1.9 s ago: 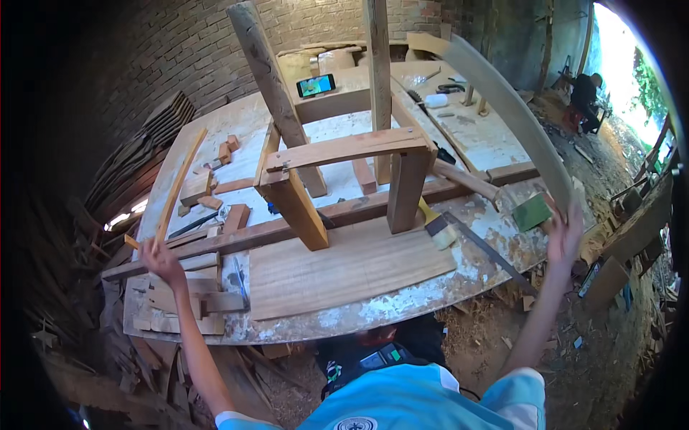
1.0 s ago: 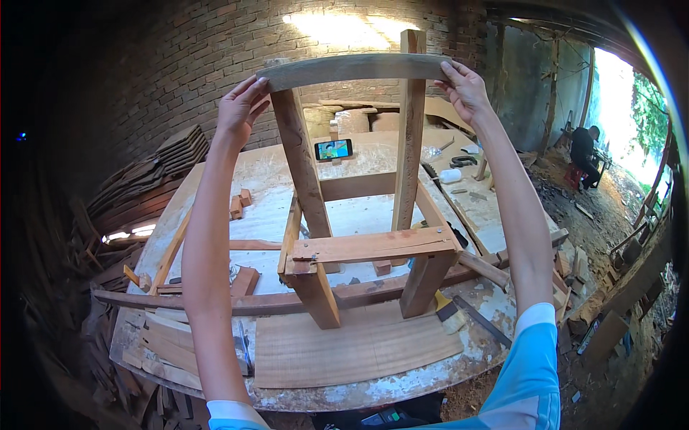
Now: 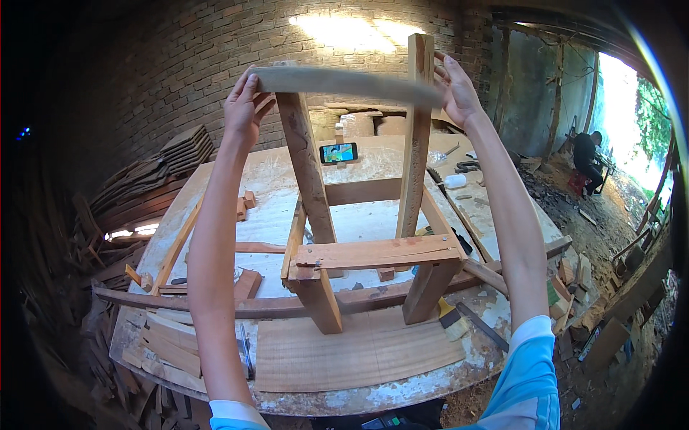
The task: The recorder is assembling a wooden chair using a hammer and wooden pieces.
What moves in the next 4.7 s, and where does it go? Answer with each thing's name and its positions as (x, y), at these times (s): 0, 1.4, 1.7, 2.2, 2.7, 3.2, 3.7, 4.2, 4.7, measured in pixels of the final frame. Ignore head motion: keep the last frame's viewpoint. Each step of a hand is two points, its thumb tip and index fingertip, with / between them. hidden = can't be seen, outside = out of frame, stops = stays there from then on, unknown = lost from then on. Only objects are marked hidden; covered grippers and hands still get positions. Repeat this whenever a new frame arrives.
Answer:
flat wooden slat: (347, 82) (352, 57) (354, 59) (357, 59) (375, 368) (367, 361) (380, 358) stops
left hand: (255, 77)/(257, 68) (255, 66)/(256, 64) (270, 68)/(265, 56) (270, 70)/(258, 55) (289, 373)/(284, 358) (325, 375)/(307, 356) (243, 298)/(241, 294) (227, 269)/(225, 265) (224, 267)/(224, 268)
right hand: (442, 57)/(433, 56) (440, 58)/(442, 46) (440, 54)/(439, 44) (442, 64)/(448, 51) (438, 364)/(443, 343) (487, 338)/(488, 327) (479, 348)/(479, 344) (474, 351)/(475, 347) (470, 352)/(473, 352)

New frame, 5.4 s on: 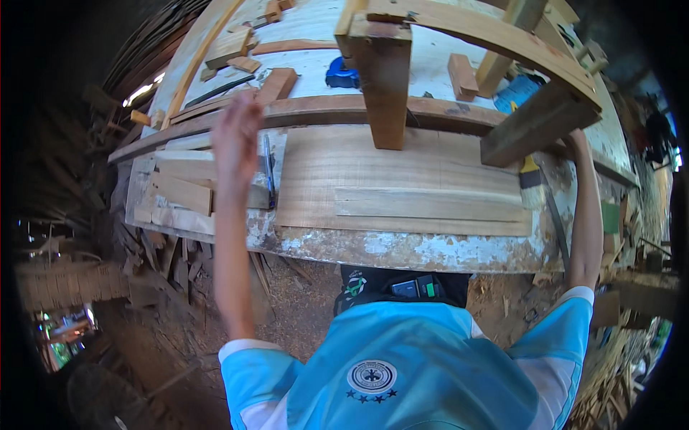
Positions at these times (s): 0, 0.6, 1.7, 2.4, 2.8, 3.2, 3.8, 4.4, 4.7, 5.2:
claw hammer with wooden handle: (608, 145) (633, 149) (534, 309) (512, 296) (513, 306) (520, 309) (434, 257) (432, 253) (435, 251) (450, 262)
small metal nail: hidden (337, 165) (361, 171) (374, 186) (373, 185) hidden hidden hidden hidden (376, 190)
left hand: (242, 101)/(244, 97) (334, 164)/(333, 152) (367, 175)/(366, 166) (372, 190)/(369, 182) (372, 191)/(367, 183) (375, 198)/(368, 172) (376, 201)/(358, 154) (374, 203)/(358, 155) (374, 203)/(362, 159) (375, 203)/(372, 184)
right hand: (541, 97)/(544, 87) (618, 152)/(631, 146) (545, 296)/(518, 255) (520, 258)/(519, 256) (513, 271)/(520, 257) (508, 271)/(518, 247) (396, 214)/(402, 193) (395, 220)/(403, 198) (396, 219)/(403, 197) (413, 217)/(420, 201)

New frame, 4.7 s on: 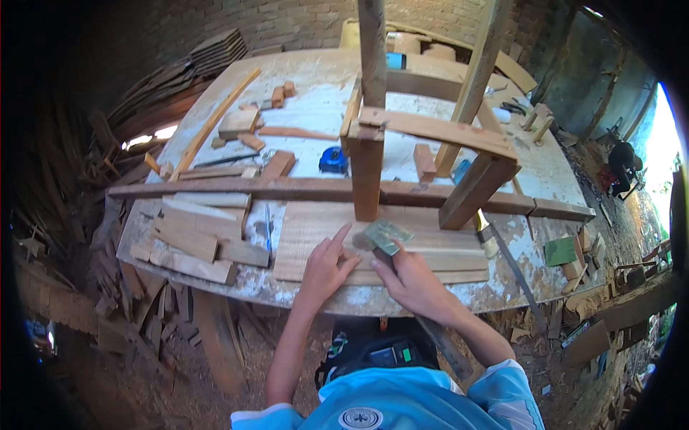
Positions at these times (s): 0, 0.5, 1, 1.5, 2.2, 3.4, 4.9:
flat wooden slat: (428, 260) (428, 260) (428, 260) (428, 260) (428, 260) (395, 278) (390, 324)
claw hammer with wooden handle: (407, 285) (421, 297) (408, 291) (407, 291) (448, 309) (460, 377) (469, 338)
left hand: (357, 260)/(350, 224) (359, 259)/(356, 244) (358, 257)/(356, 251) (358, 258)/(354, 255) (357, 261)/(354, 245) (384, 257)/(356, 254) (389, 339)/(399, 308)
right hand: (376, 260)/(381, 248) (389, 264)/(394, 254) (378, 259)/(385, 249) (378, 262)/(380, 248) (425, 281)/(428, 269) (447, 354)/(445, 350) (452, 324)/(455, 303)

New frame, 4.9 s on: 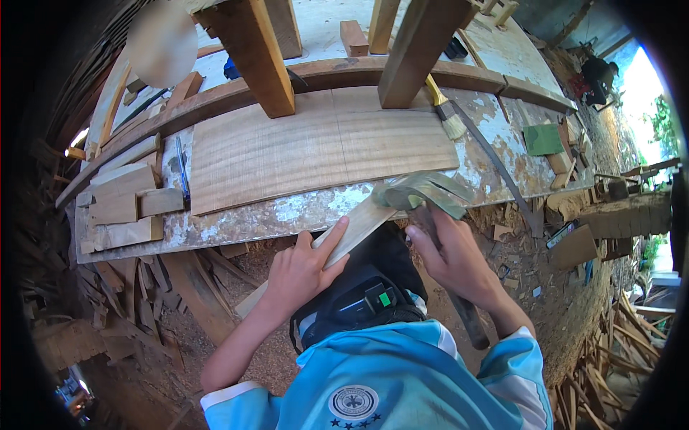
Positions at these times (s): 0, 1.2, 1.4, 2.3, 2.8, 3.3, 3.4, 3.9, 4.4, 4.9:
flat wooden slat: (336, 243) (327, 210) (305, 216) (330, 207) (347, 201) (307, 211) stops
claw hammer with wooden handle: (444, 253) (449, 256) (448, 255) (455, 248) (460, 245) (464, 243) (464, 243) (468, 239) (461, 238) (459, 240)
left hand: (343, 261)/(346, 220) (327, 231)/(340, 200) (374, 237)/(387, 214) (313, 237)/(317, 233) (296, 204)/(297, 195) (249, 208)/(248, 200) (215, 182)/(213, 173) (175, 89)/(173, 88) (165, 86)/(165, 83) (232, 153)/(228, 140)
right hand: (415, 235)/(416, 204) (424, 230)/(429, 204) (424, 230)/(430, 203) (433, 212)/(434, 209) unknown

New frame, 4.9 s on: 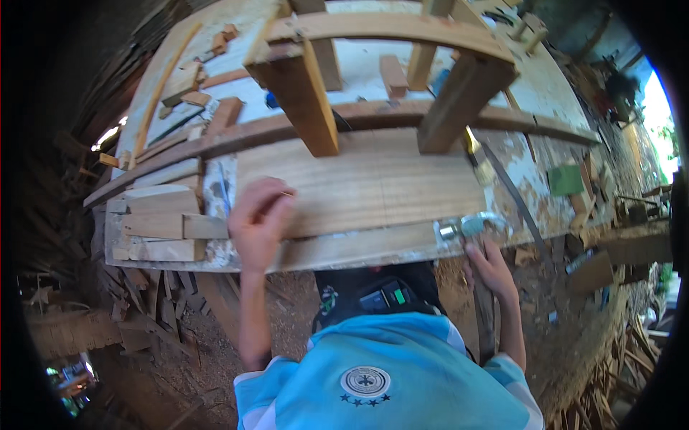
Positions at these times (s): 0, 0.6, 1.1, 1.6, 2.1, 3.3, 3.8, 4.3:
flat wooden slat: (361, 246) (361, 246) (345, 247) (344, 247) (340, 252) (345, 246) (342, 248) (357, 246)
claw hammer with wooden handle: (481, 277) (476, 282) (476, 282) (480, 276) (480, 282) (481, 284) (491, 280) (466, 281)
small metal nail: (291, 193) (413, 227) (414, 229) (412, 235) (414, 239) (417, 237) (415, 242) (404, 223)
left hand: (286, 192)/(282, 179) (410, 234)/(408, 224) (411, 234)/(409, 229) (410, 239)/(407, 238) (411, 243)/(406, 247) (411, 238)/(397, 237) (412, 245)/(396, 248) (349, 246)/(348, 240)
right hand: (467, 246)/(462, 243) (463, 248)/(459, 243) (463, 248)/(460, 246) (465, 248)/(463, 244) (460, 258)/(465, 235) (461, 271)/(468, 243) (479, 264)/(489, 237) (450, 259)/(452, 246)

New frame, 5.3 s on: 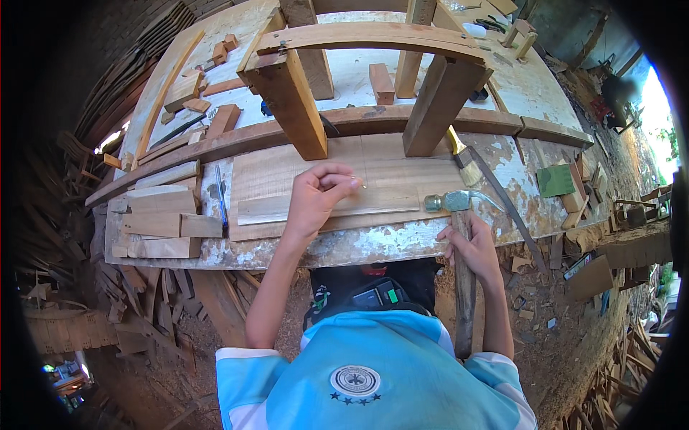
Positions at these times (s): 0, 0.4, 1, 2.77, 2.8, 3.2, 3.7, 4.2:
claw hammer with wooden handle: (464, 258) (463, 260) (463, 259) (450, 241) (452, 240) (459, 261) (447, 241) (444, 239)
small metal nail: (363, 185) (394, 186) (392, 193) hidden hidden hidden hidden (401, 195)
left hand: (354, 183)/(350, 171) (388, 189)/(386, 185) (389, 194)/(388, 189) (393, 201)/(387, 173) (393, 200)/(388, 172) (394, 200)/(394, 173) (393, 199)/(396, 164) (396, 200)/(398, 166)
right hand: (449, 233)/(446, 222) (449, 227)/(447, 221) (448, 227)/(446, 224) (428, 218)/(432, 196) (429, 218)/(433, 196) (439, 242)/(441, 222) (423, 230)/(431, 197) (430, 227)/(442, 188)

